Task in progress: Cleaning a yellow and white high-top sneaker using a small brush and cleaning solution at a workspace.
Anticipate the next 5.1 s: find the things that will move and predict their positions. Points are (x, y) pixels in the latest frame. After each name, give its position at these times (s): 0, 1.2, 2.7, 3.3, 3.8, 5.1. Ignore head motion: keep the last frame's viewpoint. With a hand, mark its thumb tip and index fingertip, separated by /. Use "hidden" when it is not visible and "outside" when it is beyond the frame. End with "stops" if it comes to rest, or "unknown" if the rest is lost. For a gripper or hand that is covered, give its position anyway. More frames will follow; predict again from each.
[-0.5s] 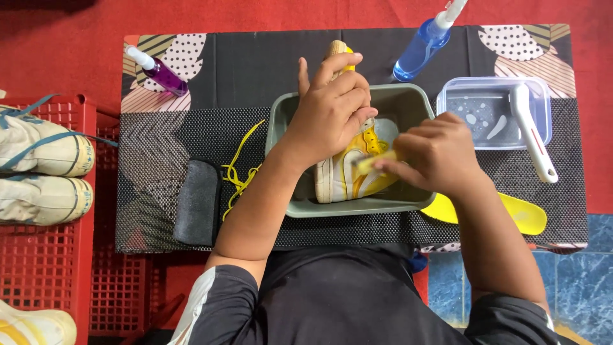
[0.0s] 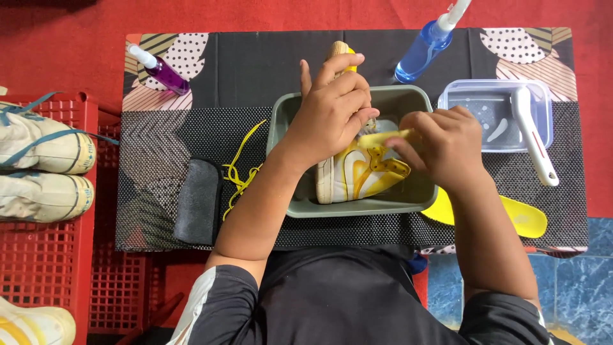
small yellow brush: (380, 140) (374, 143) (373, 164) (378, 155) (380, 144) (369, 155)
left hand: (377, 111)/(361, 117) (360, 94)/(367, 117) (381, 111)/(363, 114) (372, 98)/(366, 116) stops
right hand: (384, 138)/(409, 129) (386, 144)/(402, 143) (382, 163)/(393, 157) (392, 155)/(401, 149) (392, 143)/(405, 138) (383, 143)/(407, 149)

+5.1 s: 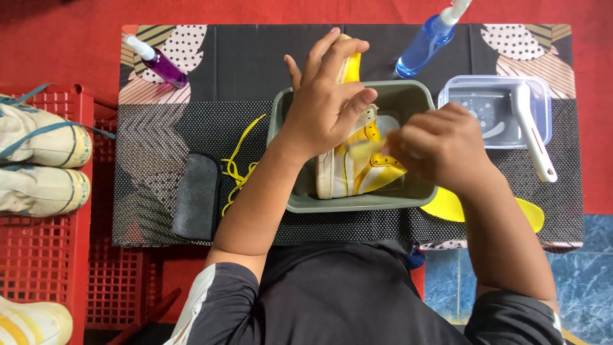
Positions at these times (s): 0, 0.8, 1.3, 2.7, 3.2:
small yellow brush: (369, 149) (368, 169) (371, 167) (369, 164) (365, 145)
right hand: (384, 138)/(408, 145) (378, 167)/(389, 161) (383, 163)/(398, 159) (378, 163)/(390, 155) (372, 142)/(390, 141)

